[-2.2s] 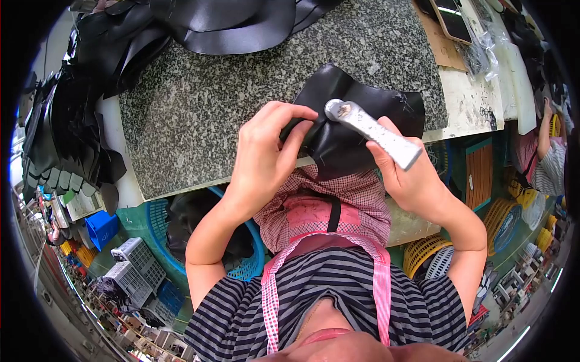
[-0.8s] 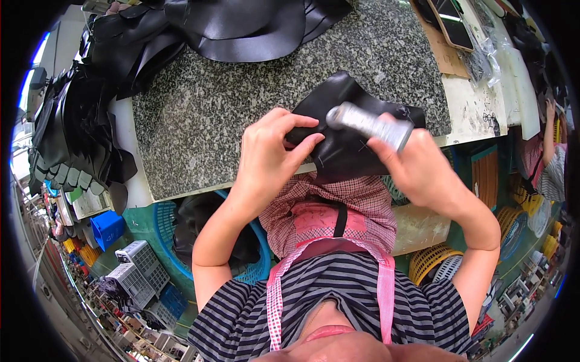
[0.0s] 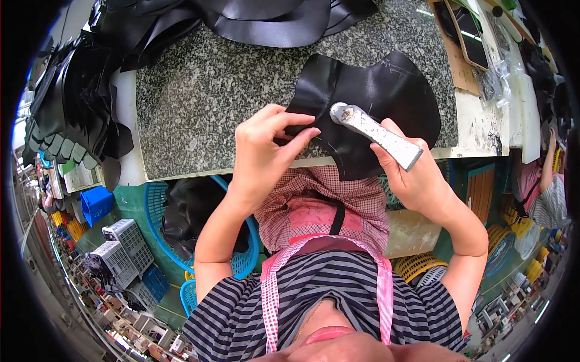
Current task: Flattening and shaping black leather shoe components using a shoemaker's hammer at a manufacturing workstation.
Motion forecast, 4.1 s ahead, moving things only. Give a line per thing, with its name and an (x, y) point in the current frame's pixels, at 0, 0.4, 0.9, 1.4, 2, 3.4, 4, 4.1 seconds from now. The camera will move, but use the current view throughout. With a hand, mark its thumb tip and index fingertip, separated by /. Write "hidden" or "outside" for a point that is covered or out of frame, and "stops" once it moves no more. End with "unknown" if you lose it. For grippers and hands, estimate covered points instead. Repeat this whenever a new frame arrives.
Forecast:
shoemaker's hammer with wooden handle: (376, 135) (373, 115) (359, 127) (373, 151) (375, 148) (376, 157) (379, 143) (406, 115)
black leather shoe upper: (362, 110) (359, 114) (362, 115) (361, 112) (367, 114) (367, 122) (367, 121) (363, 125)
left hand: (311, 130)/(308, 115) (312, 129)/(305, 111) (313, 132)/(305, 114) (303, 138)/(305, 129) (306, 137)/(305, 116) (301, 129)/(302, 117) (310, 140)/(306, 111) (310, 141)/(305, 109)
right hand: (373, 145)/(376, 134) (383, 130)/(386, 121) (375, 151)/(370, 133) (370, 159)/(374, 157) (365, 163)/(364, 137) (366, 175)/(365, 152) (376, 161)/(373, 152) (395, 141)/(390, 132)

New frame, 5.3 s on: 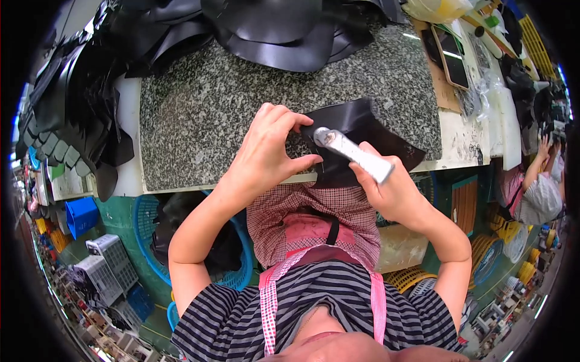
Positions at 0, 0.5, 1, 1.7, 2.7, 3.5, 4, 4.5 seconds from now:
shoemaker's hammer with wooden handle: (354, 154) (412, 127) (411, 133) (350, 143) (348, 150) (378, 64) (336, 29) (442, 79)
black leather shoe upper: (355, 143) (345, 151) (327, 176) (279, 187) (178, 225) hidden hidden hidden
black leather shoe upper: (265, 20) (265, 20) (265, 20) (265, 20) (265, 20) (265, 20) outside (346, 198)
left hand: (309, 159)/(306, 124) (348, 147)/(353, 99) (350, 109)/(361, 122) (280, 171)/(303, 165) (169, 240)/(153, 236) (202, 80)/(193, 74) unknown
right hand: (359, 172)/(360, 162) (384, 141)/(391, 139) (378, 151)/(382, 148) (319, 165)/(322, 169) (329, 165)/(331, 167) (374, 69)/(372, 86) (332, 30)/(338, 42) (441, 84)/(422, 98)

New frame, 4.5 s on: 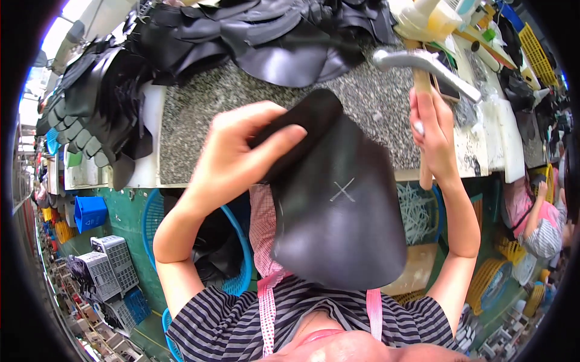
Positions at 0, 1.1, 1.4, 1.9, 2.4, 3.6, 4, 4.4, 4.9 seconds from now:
shoemaker's hammer with wooden handle: (422, 86) (391, 165) (387, 155) (401, 141) (370, 153) (336, 157) (362, 147) (362, 143) (364, 142)
black leather shoe upper: (335, 195) (336, 171) (336, 172) (333, 167) (337, 169) (309, 161) (350, 151) stops
left hand: (299, 135)/(289, 124) (334, 155)/(332, 141) (335, 156)/(332, 141) (317, 164)/(315, 147) (319, 163)/(317, 150) (286, 160)/(288, 151) (319, 155)/(320, 144) (316, 154)/(314, 139) (314, 152)/(315, 138)
right hand: (420, 91)/(407, 106) (392, 175)/(386, 170) (391, 165)/(389, 166) (396, 155)/(391, 150) (373, 168)/(374, 166) (342, 166)/(348, 161) (360, 158)/(359, 151) (362, 155)/(358, 152) (362, 153)/(361, 150)

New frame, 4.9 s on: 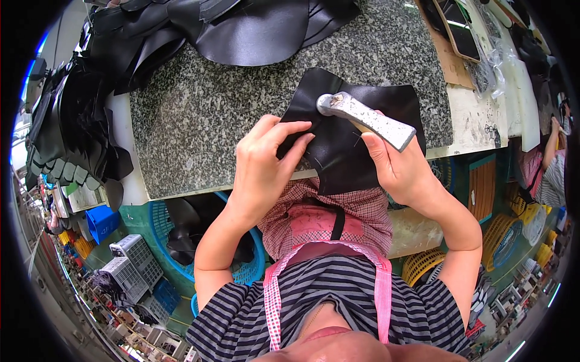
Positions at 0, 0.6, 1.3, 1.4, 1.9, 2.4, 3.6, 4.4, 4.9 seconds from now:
shoemaker's hammer with wooden handle: (367, 120) (379, 104) (390, 153) (392, 152) (409, 121) (382, 131) (382, 161) (386, 132) (365, 153)
black leather shoe upper: (352, 129) (344, 129) (369, 123) (369, 123) (363, 129) (363, 128) (368, 128) (363, 129) (372, 124)
left hand: (305, 139)/(304, 122) (307, 138)/(301, 122) (322, 140)/(322, 127) (323, 139)/(321, 125) (323, 146)/(317, 123) (324, 146)/(317, 124) (315, 133)/(316, 118) (322, 144)/(319, 108) (325, 150)/(320, 111)
right hand: (366, 135)/(363, 130) (381, 122)/(377, 112) (385, 163)/(386, 153) (386, 162)/(388, 156) (402, 141)/(405, 128) (398, 148)/(387, 132) (383, 174)/(387, 162) (390, 151)/(389, 147) (377, 164)/(378, 154)

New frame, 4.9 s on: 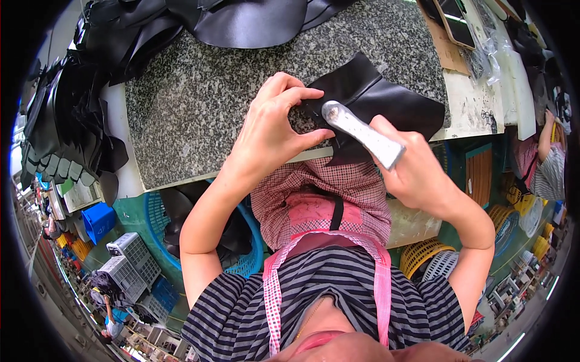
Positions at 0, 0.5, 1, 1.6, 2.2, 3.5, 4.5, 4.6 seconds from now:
shoemaker's hammer with wooden handle: (363, 135) (349, 137) (436, 101) (401, 121) (289, 169) outside (392, 156) (393, 156)
black leather shoe upper: (370, 107) (371, 105) (368, 118) (314, 158) (250, 227) hidden hidden hidden
black leather shoe upper: (250, 21) (250, 21) (250, 21) (250, 21) (250, 21) (253, 27) (324, 145) (324, 145)
left hand: (323, 133)/(317, 94) (322, 134)/(317, 91) (340, 115)/(321, 67) (280, 122)/(300, 126) (214, 241)/(228, 214) outside (332, 123)/(328, 113) (332, 122)/(327, 112)
right hand: (377, 146)/(377, 136) (364, 146)/(371, 136) (412, 117)/(414, 105) (362, 149)/(378, 141) (276, 188)/(293, 180) outside (389, 165)/(393, 161) (390, 165)/(393, 161)

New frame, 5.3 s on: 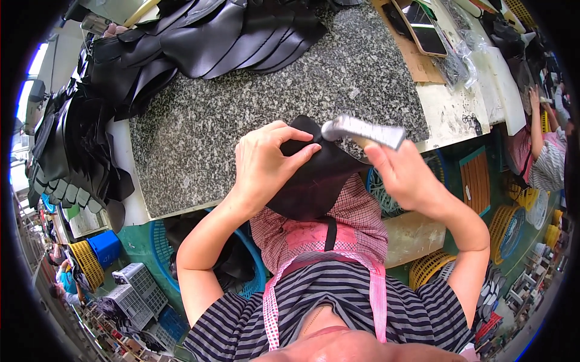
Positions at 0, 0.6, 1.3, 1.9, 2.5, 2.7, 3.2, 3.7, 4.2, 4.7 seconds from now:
shoemaker's hammer with wooden handle: (364, 135) (381, 122) (344, 159) (362, 140) (340, 122) (389, 90) (345, 127) (343, 128) (357, 124) (344, 139)
black leather shoe upper: (313, 170) (312, 166) (306, 168) (304, 169) (341, 133) (336, 135) (333, 137) stops
left hand: (314, 148)/(305, 137) (300, 161)/(292, 148) (296, 163)/(290, 152) (288, 166)/(282, 156) (308, 145)/(305, 135) (308, 146)/(303, 138) (296, 147)/(292, 137) (294, 150)/(288, 136) (292, 149)/(286, 134) (291, 153)/(284, 140)
right hand: (370, 154)/(367, 152) (372, 142)/(374, 130) (348, 170)/(352, 162) (356, 163)/(353, 153) (349, 136)/(344, 126) (375, 123)/(368, 113) (343, 138)/(347, 135) (343, 141)/(348, 135) (355, 143)/(356, 131) (338, 150)/(337, 138)

